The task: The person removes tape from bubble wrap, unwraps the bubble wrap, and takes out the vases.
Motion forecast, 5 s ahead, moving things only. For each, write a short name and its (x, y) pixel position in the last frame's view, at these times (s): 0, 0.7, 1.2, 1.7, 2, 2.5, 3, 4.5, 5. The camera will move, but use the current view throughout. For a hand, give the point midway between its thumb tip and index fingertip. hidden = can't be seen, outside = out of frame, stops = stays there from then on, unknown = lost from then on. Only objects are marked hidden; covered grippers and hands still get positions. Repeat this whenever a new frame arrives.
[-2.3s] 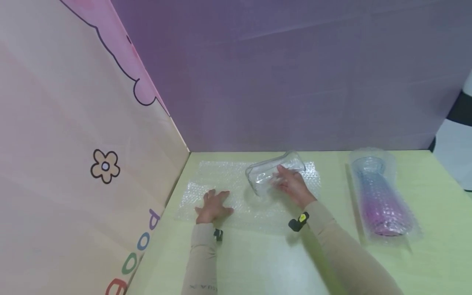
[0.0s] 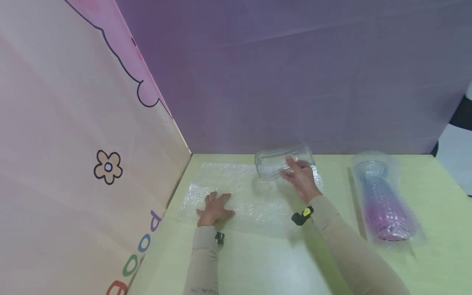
clear glass vase: (283, 162) (287, 159) (290, 157) (291, 154) (292, 154) (294, 152) (293, 153) (289, 154) (288, 153)

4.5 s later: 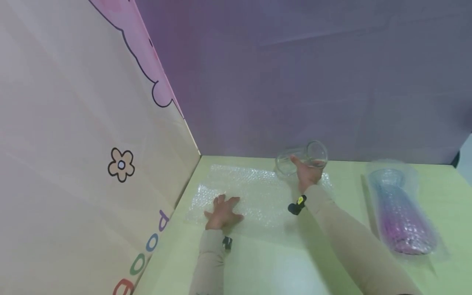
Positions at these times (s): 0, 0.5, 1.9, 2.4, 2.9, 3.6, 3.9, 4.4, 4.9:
clear glass vase: (301, 159) (300, 158) (294, 157) (290, 156) (287, 156) (284, 154) (283, 154) stops
right hand: (304, 156) (304, 155) (297, 153) (294, 153) (291, 153) (288, 150) (286, 150) stops

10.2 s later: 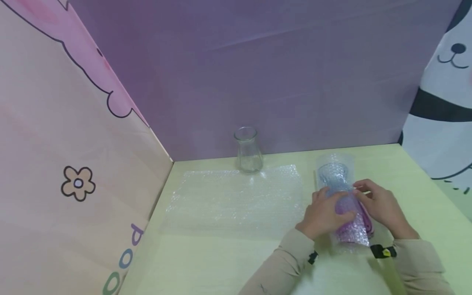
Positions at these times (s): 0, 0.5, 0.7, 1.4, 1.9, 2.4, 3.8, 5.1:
bubble wrap sheet of the colored vase: (342, 203) (342, 203) (341, 203) (342, 203) (343, 203) (343, 203) (354, 206) (355, 206)
right hand: (354, 188) (352, 189) (350, 189) (351, 188) (354, 187) (356, 190) (394, 199) (398, 200)

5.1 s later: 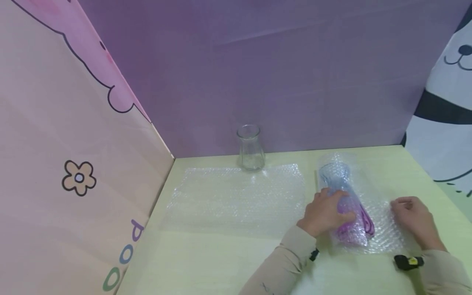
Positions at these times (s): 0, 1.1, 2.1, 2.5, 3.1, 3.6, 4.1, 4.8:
blue and purple ribbed vase: (346, 204) (345, 204) (338, 203) stops
bubble wrap sheet of the colored vase: (357, 206) (351, 205) (346, 205) (344, 205) (341, 205) (334, 206) (331, 207) (329, 208)
left hand: (353, 206) (352, 206) (345, 202) (341, 201) (323, 193) (303, 193) (291, 198) (289, 204)
right hand: (400, 202) (363, 198) (358, 210) stops

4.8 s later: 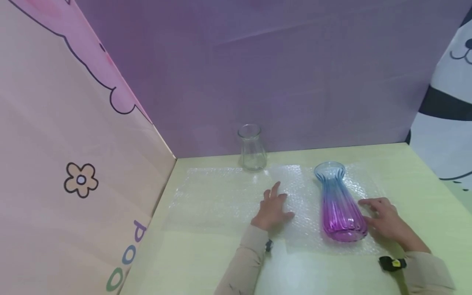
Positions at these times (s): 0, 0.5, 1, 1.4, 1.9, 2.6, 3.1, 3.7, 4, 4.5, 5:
right hand: (360, 209) (360, 209) (360, 210) (361, 210) (360, 208) (360, 208) (359, 194) (351, 186) (344, 190) (341, 194) (341, 195)

